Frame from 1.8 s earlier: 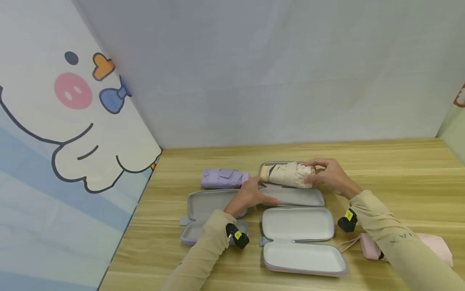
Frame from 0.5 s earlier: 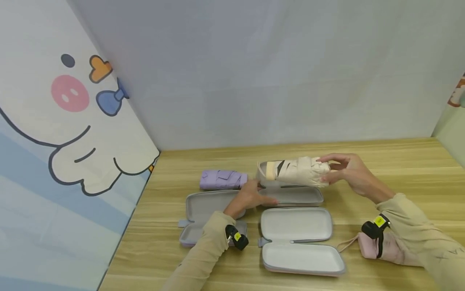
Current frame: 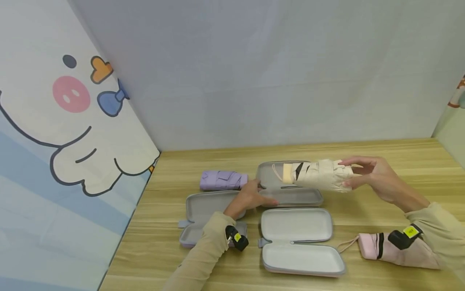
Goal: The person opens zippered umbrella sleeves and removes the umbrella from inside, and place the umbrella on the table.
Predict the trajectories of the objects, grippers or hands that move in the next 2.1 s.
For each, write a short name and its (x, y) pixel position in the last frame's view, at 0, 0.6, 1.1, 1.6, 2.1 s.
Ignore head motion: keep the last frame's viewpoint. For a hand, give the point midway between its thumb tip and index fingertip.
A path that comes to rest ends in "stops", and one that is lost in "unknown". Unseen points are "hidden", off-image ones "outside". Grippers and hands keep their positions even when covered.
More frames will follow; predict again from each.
cream folded umbrella: (318, 175) (343, 185) (359, 193) (364, 194) hidden
right hand: (333, 173) (357, 182) (371, 189) (372, 191) unknown

